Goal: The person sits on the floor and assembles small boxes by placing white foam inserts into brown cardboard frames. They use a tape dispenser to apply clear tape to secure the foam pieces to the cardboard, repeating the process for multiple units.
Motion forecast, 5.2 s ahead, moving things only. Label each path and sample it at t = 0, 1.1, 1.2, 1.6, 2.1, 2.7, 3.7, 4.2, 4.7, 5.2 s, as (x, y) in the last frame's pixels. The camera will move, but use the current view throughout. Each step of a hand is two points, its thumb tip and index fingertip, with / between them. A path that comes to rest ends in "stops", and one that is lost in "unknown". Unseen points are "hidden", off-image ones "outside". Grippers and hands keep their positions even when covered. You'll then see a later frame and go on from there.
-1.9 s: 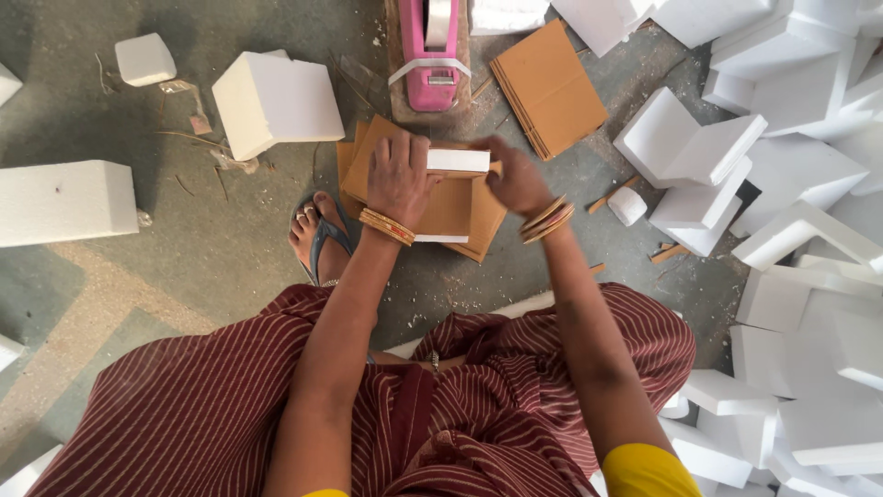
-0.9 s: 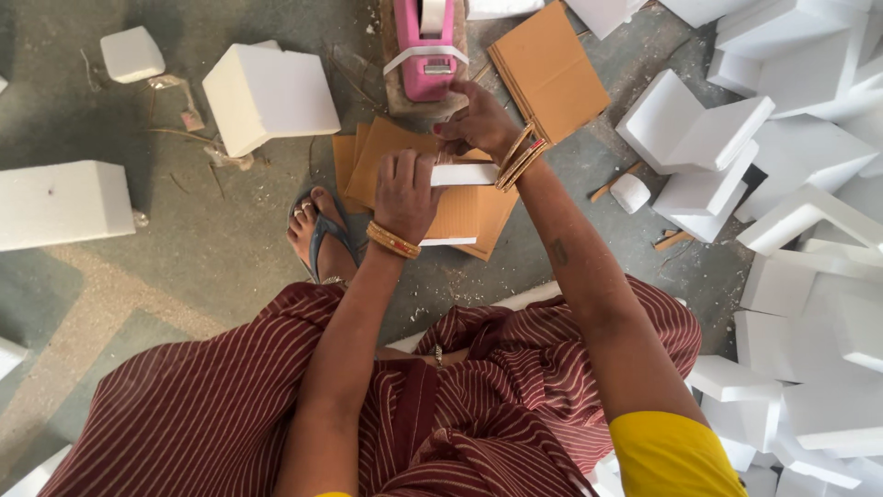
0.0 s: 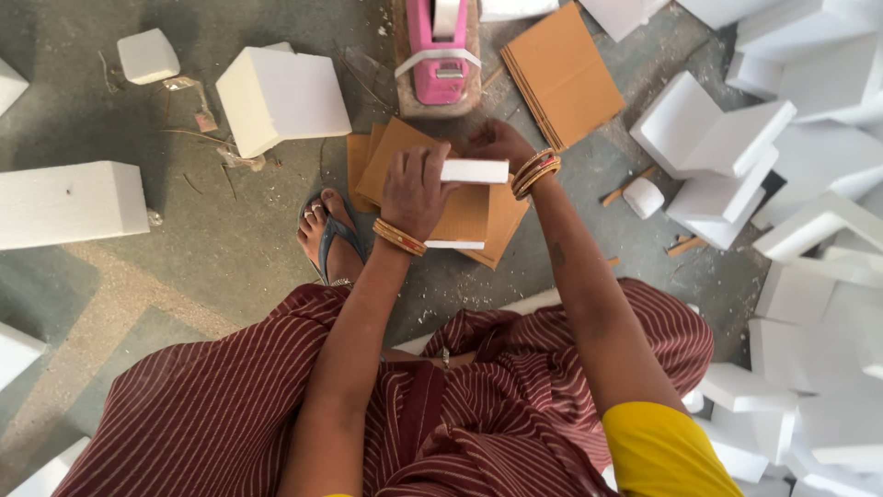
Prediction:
L-shaped white foam piece with taped cardboard: (458, 197) (454, 198) (454, 192) (440, 174) (433, 174) (440, 172) (502, 181) (458, 188) (445, 194) (452, 182)
left hand: (459, 185)/(444, 142) (454, 167)/(468, 122) (456, 169)/(467, 128) (421, 175)/(383, 132) (420, 194)/(399, 181) (422, 218)/(420, 214) (438, 266)/(429, 247) (347, 221)/(344, 214) (444, 185)/(432, 121) (446, 167)/(439, 133)
right hand: (465, 147)/(470, 136) (466, 189)/(471, 166) (460, 188)/(473, 162) (462, 212)/(487, 179) (479, 196)/(492, 162) (486, 178)/(495, 144) (553, 198)/(576, 165) (492, 181)/(495, 139) (475, 176)/(466, 140) (478, 154)/(469, 105)

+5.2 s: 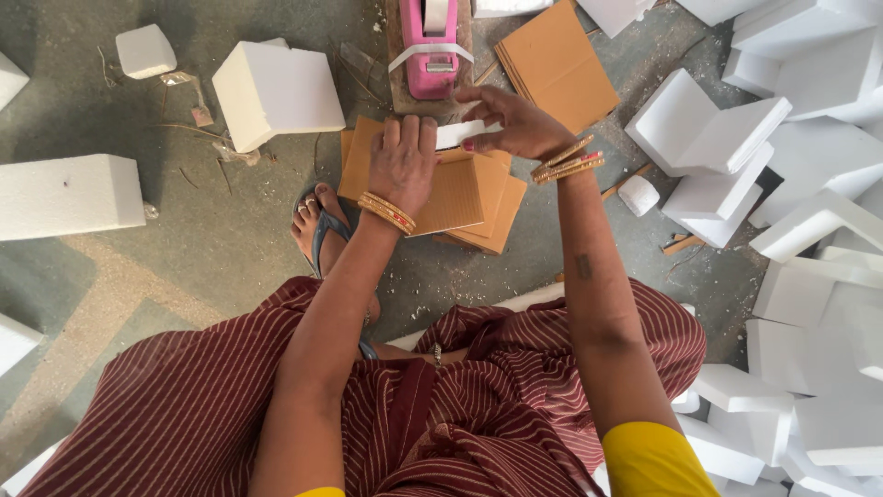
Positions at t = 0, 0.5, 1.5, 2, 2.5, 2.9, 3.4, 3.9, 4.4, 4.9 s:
L-shaped white foam piece with taped cardboard: (441, 173) (442, 174) (447, 172) (439, 171) (446, 183) (445, 189) (452, 193) (453, 197) (451, 194) (452, 189)
left hand: (436, 158)/(427, 122) (439, 159)/(430, 124) (431, 160)/(434, 129) (441, 162)/(426, 127) (447, 171)/(432, 143) (444, 170)/(433, 151) (450, 179)/(438, 153) (442, 181)/(441, 149) (453, 179)/(445, 134) (439, 167)/(462, 120)
right hand: (467, 144)/(458, 95) (438, 47)/(445, 55) (447, 162)/(483, 145) (445, 169)/(468, 136) (451, 96)/(461, 53) (437, 107)/(456, 55) (438, 132)/(439, 119) (441, 157)/(443, 122) (488, 139)/(482, 117) (471, 183)/(475, 153)

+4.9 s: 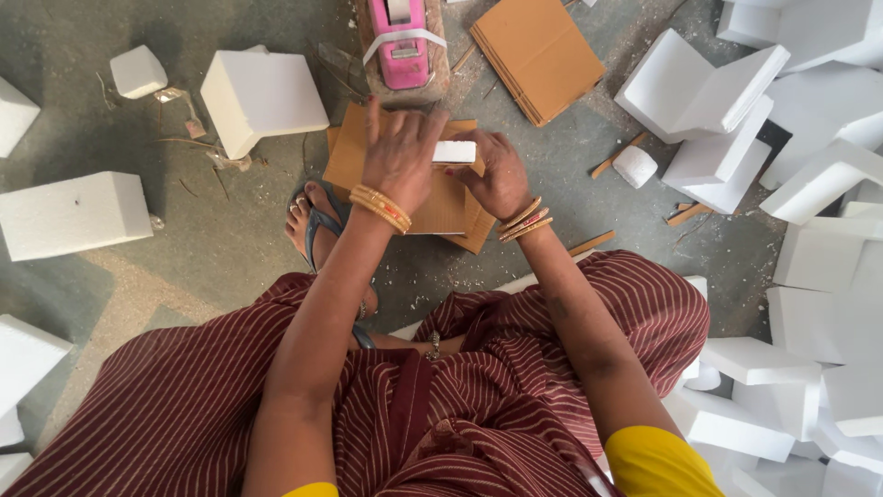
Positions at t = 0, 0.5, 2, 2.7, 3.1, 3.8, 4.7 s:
L-shaped white foam piece with taped cardboard: (435, 179) (434, 176) (435, 153) (439, 141) (437, 141) (437, 135) (438, 144)
left hand: (423, 159)/(438, 110) (432, 146)/(449, 96) (420, 153)/(406, 113) (426, 125)/(410, 101) (424, 126)/(411, 102) (423, 118)/(409, 97) (421, 129)/(411, 102)
right hand: (453, 172)/(454, 142) (453, 169)/(454, 137) (442, 32)/(445, 47) (442, 158)/(444, 160) (440, 155)/(443, 158) (443, 150)/(449, 155) (456, 171)/(475, 171)

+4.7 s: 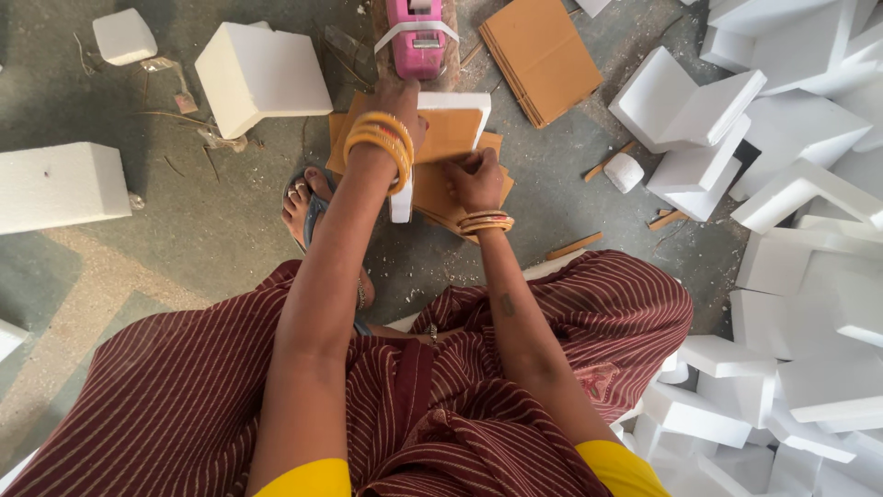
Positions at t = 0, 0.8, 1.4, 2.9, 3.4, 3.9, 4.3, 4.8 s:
L-shaped white foam piece with taped cardboard: (436, 135) (430, 138) (435, 161) (443, 154) (439, 176) (434, 178) (436, 153) (542, 217)
left hand: (421, 119)/(412, 91) (421, 148)/(409, 114) (427, 170)/(419, 136) (410, 149)/(406, 130) (441, 162)/(376, 92) (410, 162)/(379, 116) (407, 170)/(387, 143) (389, 163)/(380, 141)
right hand: (451, 164)/(470, 165) (426, 70)/(441, 18) (431, 121)/(433, 77) (477, 156)/(465, 144) (470, 173)/(477, 129) (465, 185)/(494, 113) (478, 186)/(504, 125) (590, 180)/(598, 137)

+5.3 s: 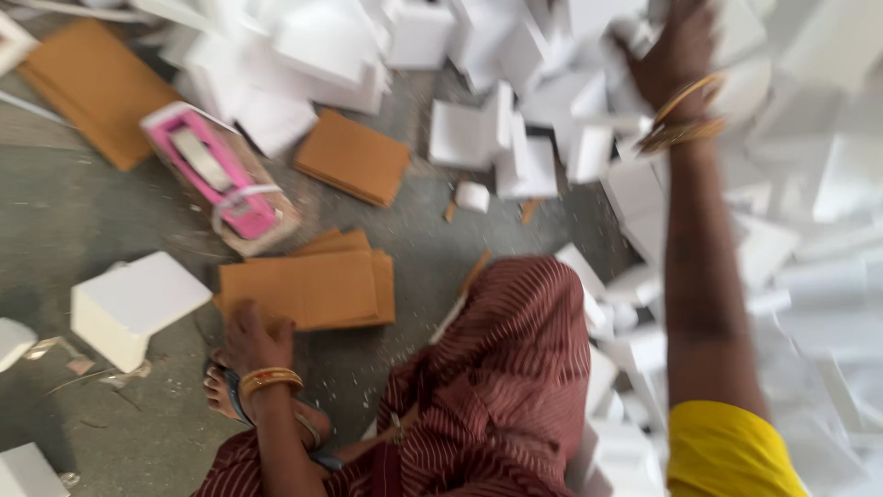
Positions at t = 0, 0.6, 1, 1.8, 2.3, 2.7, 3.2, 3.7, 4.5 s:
L-shaped white foam piece: (579, 272) (579, 272) (581, 243) (302, 306) (312, 284) (334, 278) (315, 277) (316, 280) (301, 269)
long creased brown cardboard sheet: (299, 293) (290, 307) (293, 301) (306, 289) (304, 301) (323, 265) (297, 269) hidden hidden
left hand: (289, 322)/(251, 304) (278, 344)/(223, 324) (264, 340)/(215, 327) (284, 320)/(266, 314) (321, 293)/(314, 279) (317, 294)/(292, 285) (306, 314)/(279, 316) (287, 301)/(244, 313) (306, 279)/(284, 261)
right hand: (609, 33)/outside (570, 298)/(572, 280) (591, 250)/(597, 243) (344, 289)/(356, 267) (329, 288)/(332, 265) (362, 255)/(361, 231) (357, 285)/(350, 252) (361, 289)/(357, 264) (366, 190)/(365, 119)

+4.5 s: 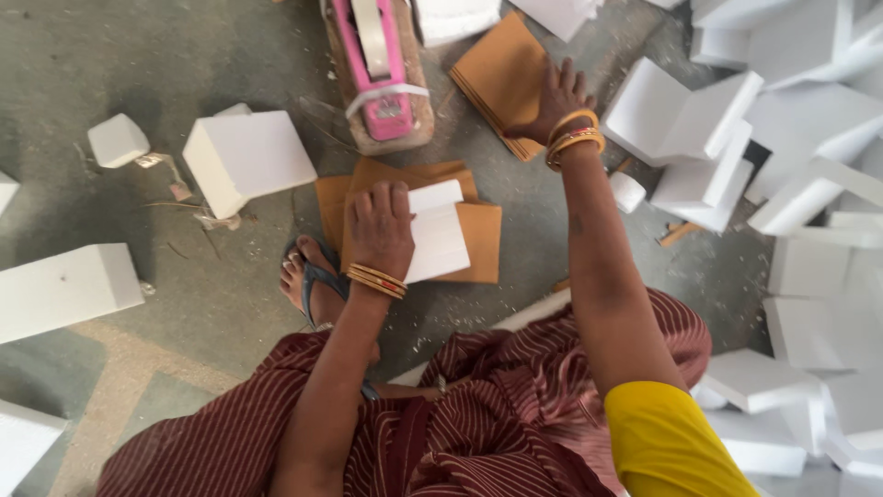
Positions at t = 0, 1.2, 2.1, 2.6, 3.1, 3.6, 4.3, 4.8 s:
L-shaped white foam piece: (430, 228) (463, 243) (450, 218) (453, 229) (454, 233) (445, 232) (447, 237) (441, 232)
short creased brown cardboard sheet: (510, 80) (461, 263) (458, 260) (457, 261) (455, 265) (448, 263) stops
left hand: (411, 215)/(400, 188) (438, 200)/(448, 184) (437, 237)/(424, 201) (436, 242)/(425, 208) (439, 243)/(427, 210) (442, 255)/(408, 214) (444, 242)/(416, 221) (434, 240)/(391, 216)
right hand: (507, 139)/(551, 56) (444, 325)/(486, 262) (435, 287)/(470, 232) (476, 239)/(496, 201) (450, 243)/(467, 182) (443, 239)/(451, 206) (452, 242)/(456, 211) (454, 243)/(458, 212)

